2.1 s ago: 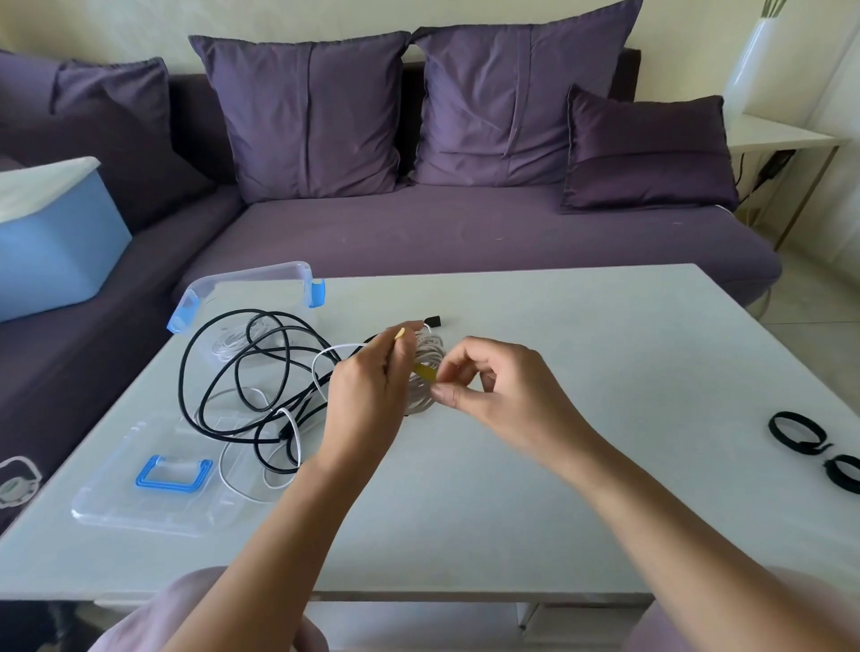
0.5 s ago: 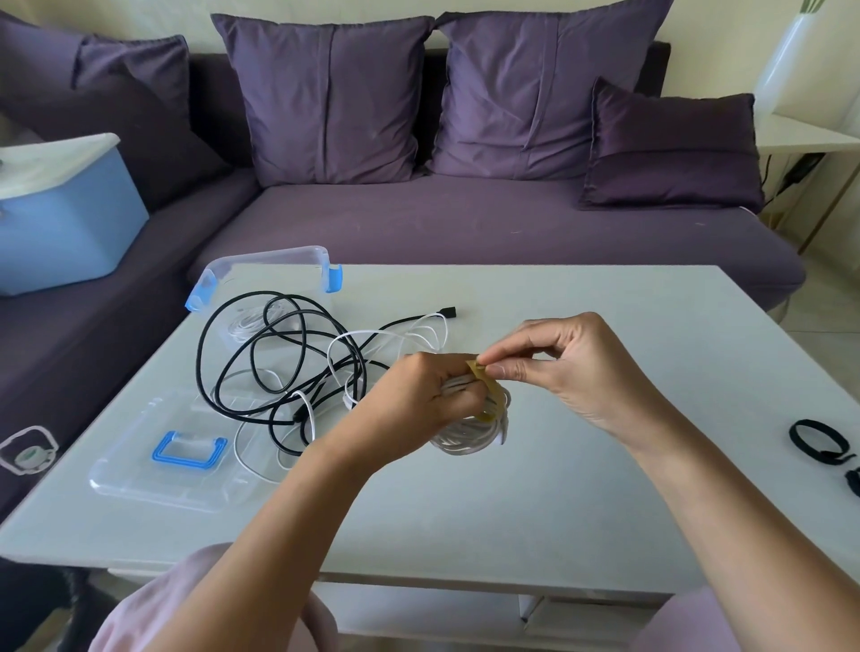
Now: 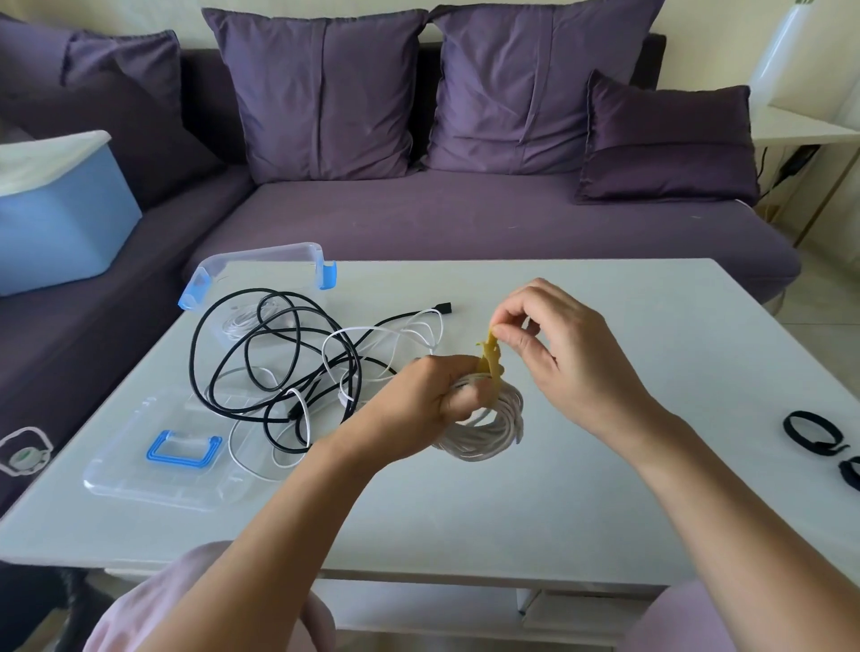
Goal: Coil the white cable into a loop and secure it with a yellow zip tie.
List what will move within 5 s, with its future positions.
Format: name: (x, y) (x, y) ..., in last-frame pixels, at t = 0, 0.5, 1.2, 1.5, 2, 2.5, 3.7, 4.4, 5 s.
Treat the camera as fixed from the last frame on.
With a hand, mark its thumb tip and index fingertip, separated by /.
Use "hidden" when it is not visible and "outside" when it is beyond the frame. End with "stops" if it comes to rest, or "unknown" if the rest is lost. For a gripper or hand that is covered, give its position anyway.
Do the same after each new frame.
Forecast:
coiled white cable: (481, 422) (509, 428) (490, 418) (489, 416) (503, 395) (473, 383) (485, 411) (446, 367) (260, 224)
yellow cable tie: (492, 360) (504, 378) (490, 361) (487, 363) (506, 324) (479, 334) hidden hidden (263, 199)
left hand: (507, 385)/(502, 396) (507, 361)/(495, 415) (455, 361)/(492, 342) (453, 368)/(500, 334) (511, 366)/(502, 342) (469, 341)/(462, 357) (482, 346)/(470, 372) (433, 358)/(420, 373) (235, 216)/(233, 226)
right hand: (504, 323)/(504, 328) (527, 306)/(502, 293) (489, 323)/(497, 336) (478, 341)/(490, 356) (513, 312)/(509, 326) (485, 331)/(483, 340) (497, 368)/(495, 350) (449, 344)/(466, 339) (400, 380)/(417, 342)

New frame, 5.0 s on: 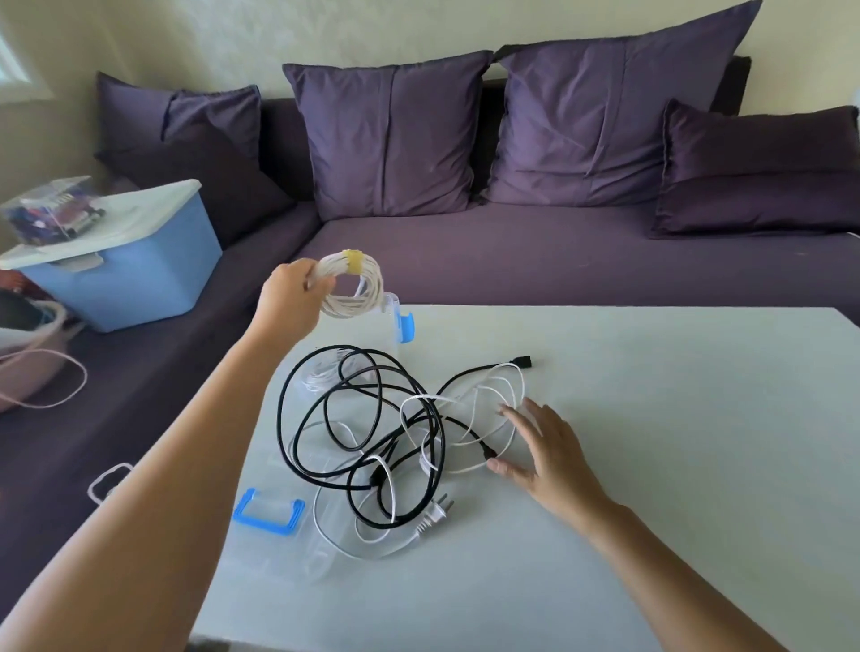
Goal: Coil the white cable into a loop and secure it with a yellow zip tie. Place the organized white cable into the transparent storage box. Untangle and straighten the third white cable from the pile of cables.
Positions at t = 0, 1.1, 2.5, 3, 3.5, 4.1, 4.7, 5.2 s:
coiled white cable: (349, 285) (349, 352) stops
white power cable: (430, 437) (498, 420) (554, 560) (586, 463) (664, 440) (653, 465) (646, 449) (693, 479)
black cable: (370, 428) (373, 429) (447, 438) (404, 436) (393, 417) (381, 446) (374, 447) (395, 449)
left hand: (327, 279)/(324, 287) (475, 515)/(471, 395) (447, 489)/(463, 458) (401, 392)/(370, 418) (311, 358)/(310, 381) (353, 446)/(350, 410) (345, 448)/(316, 464) (332, 450)/(332, 428)
right hand: (492, 456)/(502, 405) (518, 401)/(539, 406) (522, 502)/(516, 483) (581, 455)/(623, 475) (819, 453)/(826, 462) (442, 538)/(444, 508) (605, 412)/(623, 436) (824, 428)/(822, 421)

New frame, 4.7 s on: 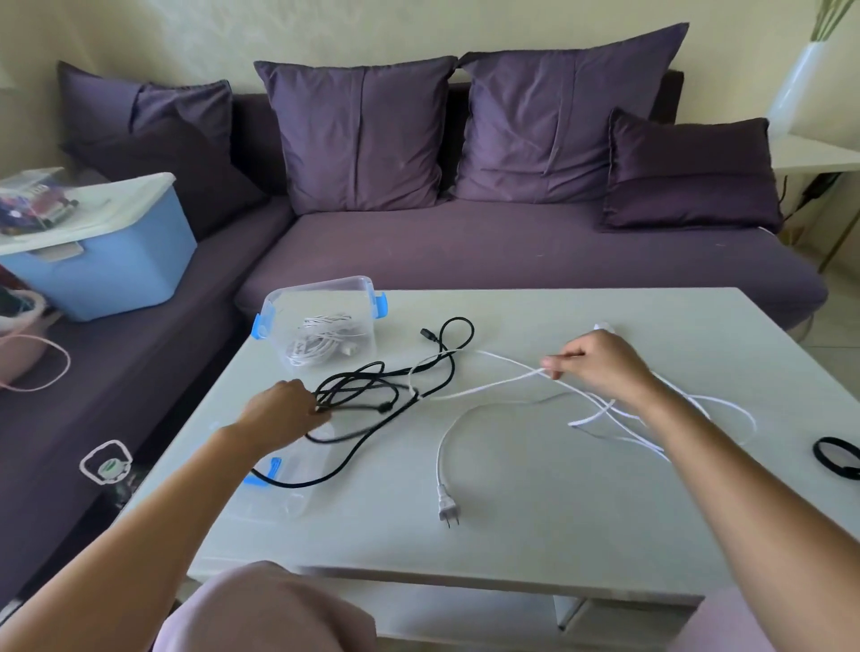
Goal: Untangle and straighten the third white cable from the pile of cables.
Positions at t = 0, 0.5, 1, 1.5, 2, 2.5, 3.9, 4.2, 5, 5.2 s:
white power cable: (571, 387) (611, 416) (615, 416) (611, 416) (645, 413) (642, 415) (584, 398) (586, 392) (560, 397) (557, 402)
black cable: (356, 399) (376, 400) (384, 396) (383, 388) (381, 387) (384, 389) (473, 426) (473, 426) (473, 426) (424, 375)
left hand: (330, 404)/(305, 419) (319, 405)/(319, 388) (425, 459)/(423, 460) (405, 408)/(412, 417) (403, 401)/(407, 413) (426, 396)/(412, 430) (476, 350)/(457, 355) (454, 363)/(434, 391) (444, 447)/(432, 455) (440, 406)/(445, 419)
right hand: (542, 362)/(556, 381) (705, 370)/(706, 367) (513, 446)/(507, 446) (484, 437)/(457, 415) (562, 377)/(559, 374) (706, 313)/(690, 318) (807, 246)/(806, 248) (808, 277)/(790, 281) (513, 431)/(511, 427) (473, 442)/(472, 432)

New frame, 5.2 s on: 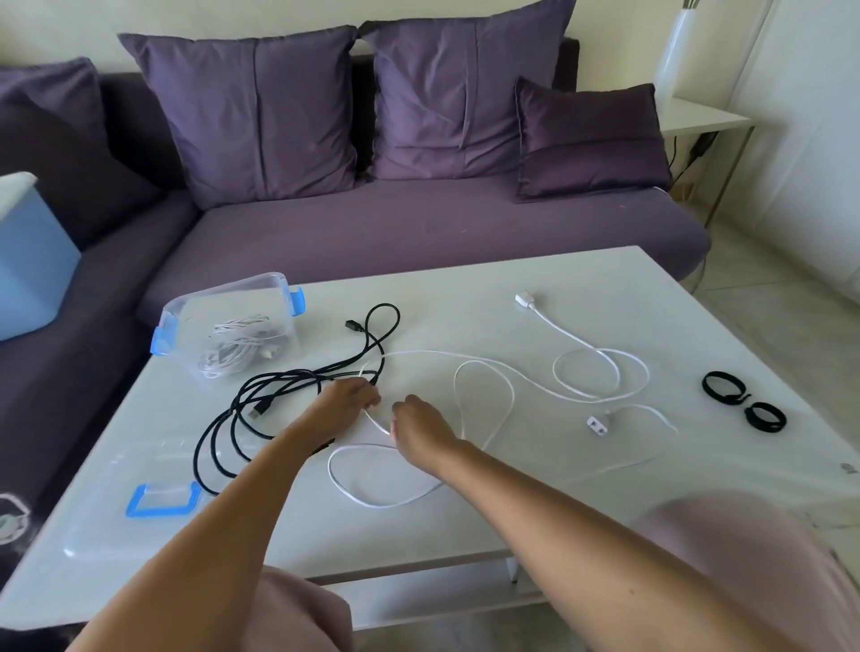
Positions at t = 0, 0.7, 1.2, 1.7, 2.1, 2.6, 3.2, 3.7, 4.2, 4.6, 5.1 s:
white power cable: (484, 376) (532, 386) (567, 374) (559, 358) (533, 344) (513, 333) (541, 319) (540, 318) (530, 329) (530, 353) (562, 354)
black cable: (279, 393) (291, 390) (279, 380) (282, 374) (271, 379) (297, 377) (288, 391) stops
left hand: (368, 399)/(374, 411) (377, 376)/(379, 401) (355, 356)/(367, 381) (333, 364)/(326, 368) (324, 364)/(327, 365) (369, 394)/(379, 364) (505, 288)/(518, 331) (519, 253)/(491, 218) (426, 298)/(394, 330) (424, 377)/(388, 404) (433, 326)/(398, 353)
right hand: (405, 429)/(404, 419) (540, 346)/(532, 339) (424, 334)/(416, 350) (650, 275)/(652, 269) (416, 363)/(412, 343) (451, 205)/(460, 229) (529, 49)/(516, 100) (492, 104)/(479, 134) (519, 88)/(506, 122) (596, 204)/(578, 218) (456, 336)/(439, 314)

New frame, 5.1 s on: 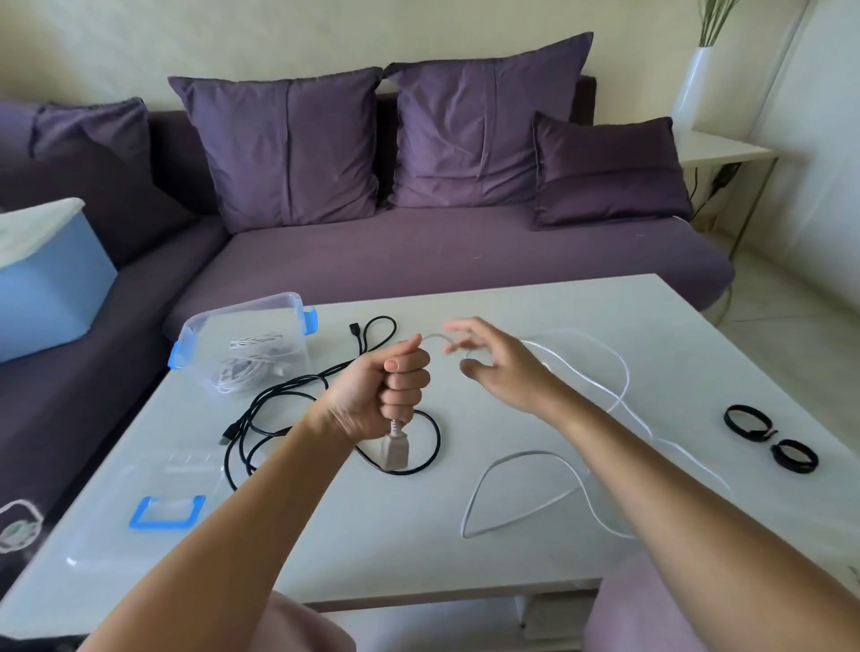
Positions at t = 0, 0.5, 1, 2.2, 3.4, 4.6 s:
white power cable: (564, 376) (553, 384) (543, 404) (551, 396) (554, 370) (552, 393)
left hand: (434, 344)/(399, 371) (430, 349)/(436, 333) (367, 367)/(404, 368) (327, 317)/(348, 305) (342, 298)/(390, 285) (409, 366)/(387, 402)
right hand: (460, 357)/(444, 334) (440, 374)/(435, 378) (417, 425)/(422, 430) (424, 416)/(427, 412) (458, 389)/(447, 382) (541, 299)/(536, 287)

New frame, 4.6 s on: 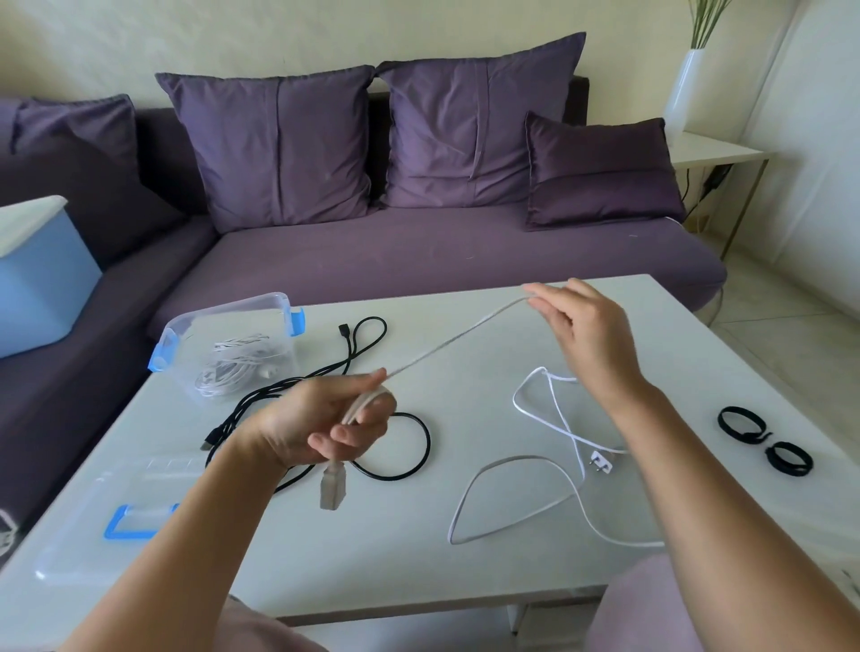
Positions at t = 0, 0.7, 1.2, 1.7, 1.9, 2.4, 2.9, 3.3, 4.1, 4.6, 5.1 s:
white power cable: (544, 397) (540, 397) (427, 396) (527, 393) (535, 392) (463, 371) (504, 377) (507, 378) (379, 449) (450, 392) (476, 346)
left hand: (395, 369)/(371, 407) (260, 319)/(271, 307) (358, 405)/(364, 428) (401, 372)/(367, 405) (334, 324)/(319, 322) (231, 346)/(252, 336) (383, 433)/(367, 479) (380, 369)/(339, 410) (354, 351)/(359, 375) (412, 418)/(368, 475) (310, 342)/(289, 343)
right hand: (533, 299)/(528, 286) (428, 419)/(450, 425) (435, 391)/(438, 395) (511, 327)/(508, 320) (513, 328)/(507, 321) (467, 376)/(469, 375) (503, 331)/(505, 328) (511, 330)/(506, 321) (390, 455)/(408, 464) (471, 353)/(497, 365) (484, 345)/(511, 366)

